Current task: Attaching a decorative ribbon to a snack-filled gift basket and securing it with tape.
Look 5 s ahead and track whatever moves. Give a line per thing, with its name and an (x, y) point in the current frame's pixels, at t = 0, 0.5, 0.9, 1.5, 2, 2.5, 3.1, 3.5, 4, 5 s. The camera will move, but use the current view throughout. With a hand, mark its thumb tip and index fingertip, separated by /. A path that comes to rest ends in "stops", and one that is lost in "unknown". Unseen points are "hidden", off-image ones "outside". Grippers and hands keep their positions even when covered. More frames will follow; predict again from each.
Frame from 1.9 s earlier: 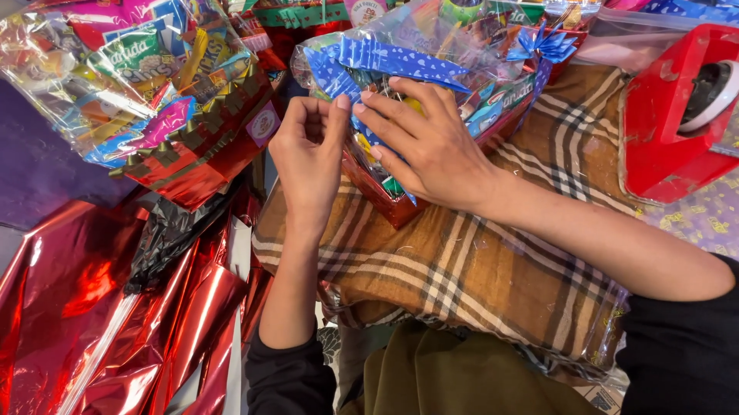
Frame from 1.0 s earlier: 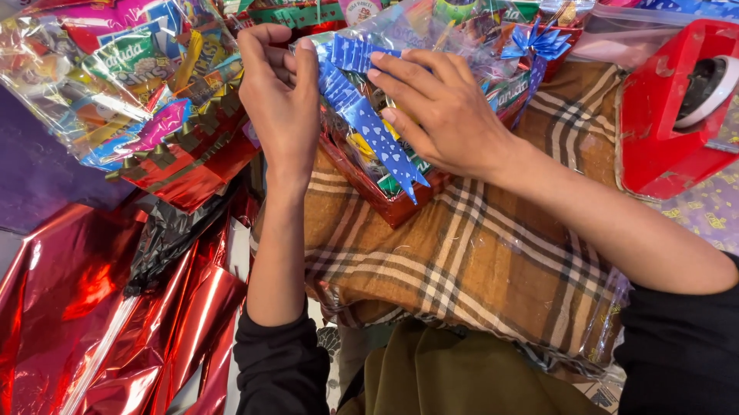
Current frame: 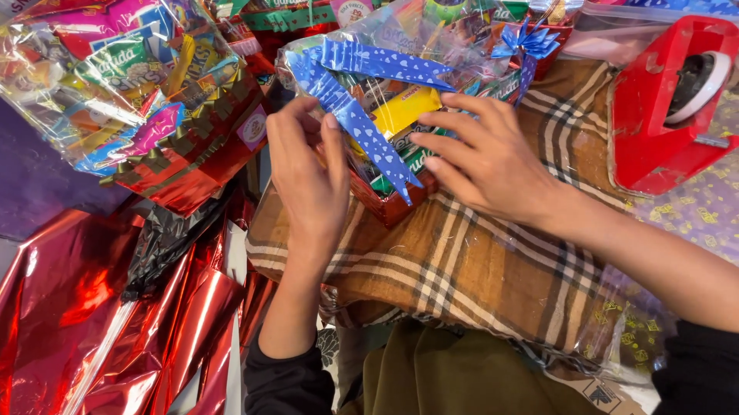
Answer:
red tape dispenser: (670, 106) (670, 106) (687, 105) (688, 99) (695, 91) (696, 96) stops
left hand: (331, 119)/(313, 100) (553, 215)/(566, 189) (641, 220)/(678, 195) (646, 206)/(683, 177) (677, 179)/(696, 164) (685, 163)/(719, 132) (683, 163)/(716, 131) (672, 164)/(711, 129) (673, 164)/(714, 129) (704, 157)/(734, 123)
right hand: (430, 162)/(417, 137) (736, 122)/outside (738, 137)/(730, 136) (738, 120)/(735, 132) outside/(736, 161) (726, 152)/(719, 167) (714, 161)/(711, 163) (737, 160)/(720, 160) (718, 160)/(713, 164) (707, 185)/(717, 193)

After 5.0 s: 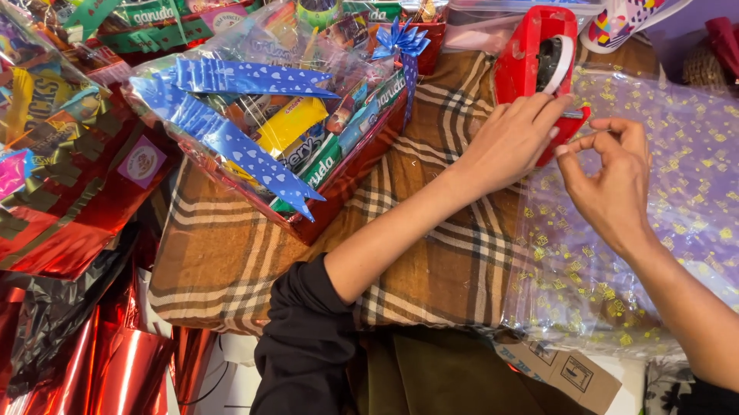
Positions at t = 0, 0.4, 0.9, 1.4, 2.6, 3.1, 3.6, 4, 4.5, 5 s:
small piece of clear tape: (562, 144) (514, 135) (407, 134) (361, 129) (203, 113) (143, 152) (141, 143) hidden hidden hidden
left hand: (554, 130)/(568, 96) (513, 122)/(513, 125) (401, 126)/(414, 100) (349, 129)/(351, 100) (187, 172)/(137, 151) (151, 188)/(147, 163) (177, 183)/(140, 164) (183, 182)/(142, 163) (187, 185)/(159, 168) (301, 220)/(222, 202)
right hand: (563, 153)/(572, 158) (516, 149)/(520, 144) (414, 146)/(414, 139) (374, 136)/(352, 106) (241, 149)/(207, 108) (194, 166)/(145, 141) (183, 170)/(144, 133) (193, 169)/(168, 137) (229, 157)/(224, 129) (407, 98)/(402, 67)

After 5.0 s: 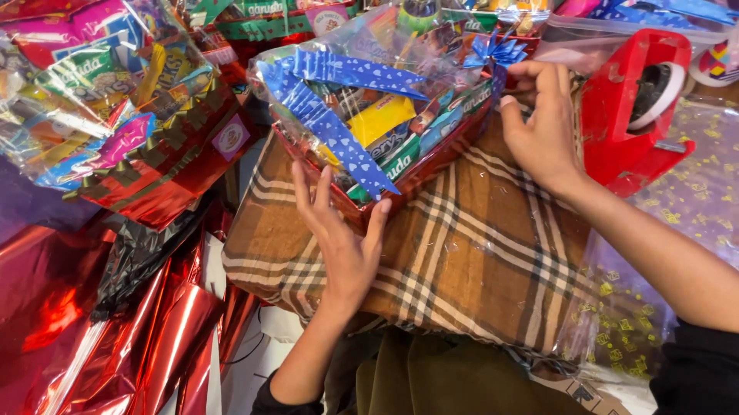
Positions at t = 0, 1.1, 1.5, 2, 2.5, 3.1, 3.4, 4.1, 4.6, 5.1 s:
cellophane-wrapped red snack basket with blue ribbons: (381, 113) (367, 99) (367, 94) (361, 99) (363, 94) (361, 95) (360, 95) (360, 94) (365, 96) (366, 96)
left hand: (388, 200)/(326, 169) (319, 178)/(247, 110) (369, 129)/(317, 62) (313, 55)/(269, 8) (341, 86)/(305, 37) (316, 59)/(291, 19) (296, 75)/(291, 39) (260, 65)/(232, 44) (274, 70)/(268, 62) (283, 77)/(275, 54)
right hand: (511, 101)/(514, 70) (480, 126)/(490, 106) (490, 112)/(500, 69) (502, 110)/(515, 67) (503, 112)/(513, 71) (504, 113)/(513, 75) (505, 116)/(513, 78) (503, 118)/(511, 81) stops

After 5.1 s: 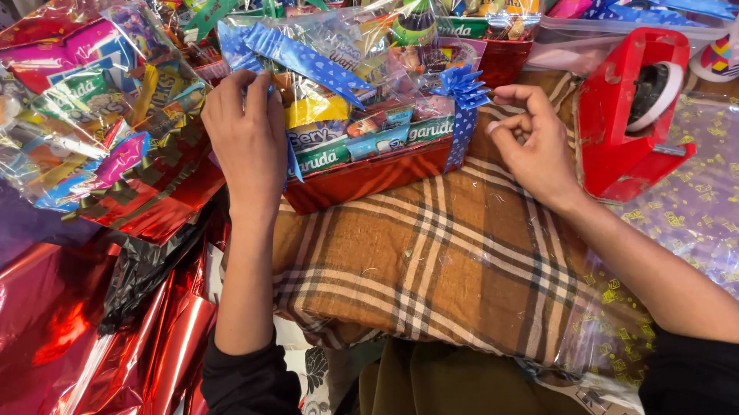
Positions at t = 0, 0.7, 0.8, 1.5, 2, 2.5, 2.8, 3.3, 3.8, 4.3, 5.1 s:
left hand: (275, 94)/(267, 73) (272, 99)/(264, 77) (275, 104)/(263, 78) (296, 112)/(254, 79) (281, 82)/(260, 47) (226, 68)/(230, 27) (331, 112)/(312, 67) (365, 191)/(358, 159) (378, 209)/(372, 186) (486, 205)/(482, 203) (472, 187)/(471, 178)
right hand: (497, 131)/(502, 92) (487, 138)/(479, 114) (486, 137)/(478, 112) (486, 138)/(479, 115) (487, 141)/(478, 116) (484, 142)/(476, 118) (483, 144)/(473, 119) (481, 143)/(473, 118) (482, 143)/(472, 118) (488, 137)/(478, 117) (483, 166)/(475, 163)

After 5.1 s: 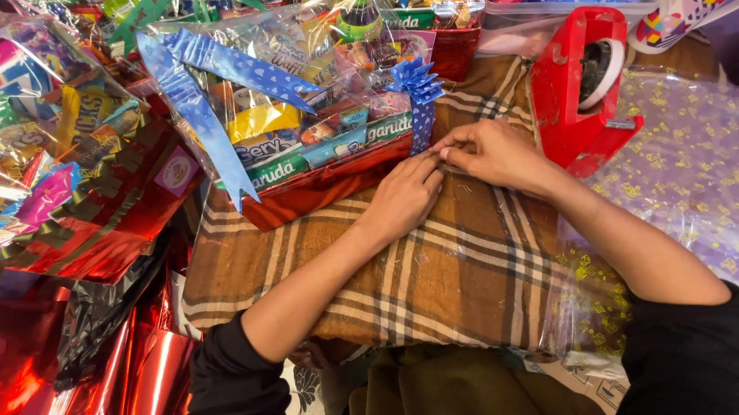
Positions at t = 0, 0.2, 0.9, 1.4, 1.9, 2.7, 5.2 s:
left hand: (442, 180)/(439, 171) (443, 181)/(439, 172) (442, 177)/(437, 172) (443, 181)/(436, 176) (443, 180)/(437, 175) (444, 181)/(438, 176) (455, 198)/(448, 163)
right hand: (449, 158)/(441, 155) (449, 163)/(441, 161) (447, 167)/(439, 166) (446, 170)/(442, 178) stops

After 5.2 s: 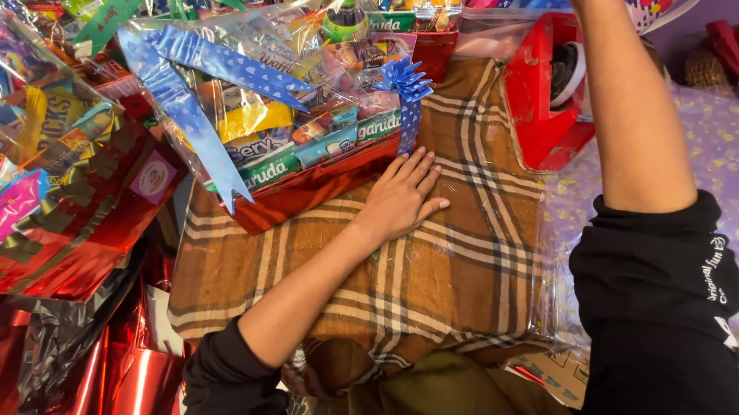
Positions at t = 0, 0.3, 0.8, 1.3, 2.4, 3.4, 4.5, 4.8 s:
long blue heart-print ribbon strip: hidden hidden (467, 112) (451, 129) (424, 217) (441, 169) (456, 165) (452, 166)
left hand: (447, 201)/(438, 167) (438, 197)/(440, 175) (409, 183)/(430, 170) (427, 177)/(440, 179) (423, 196)/(421, 178) (402, 182)/(419, 160) (420, 197)/(418, 189) (423, 185)/(426, 162)

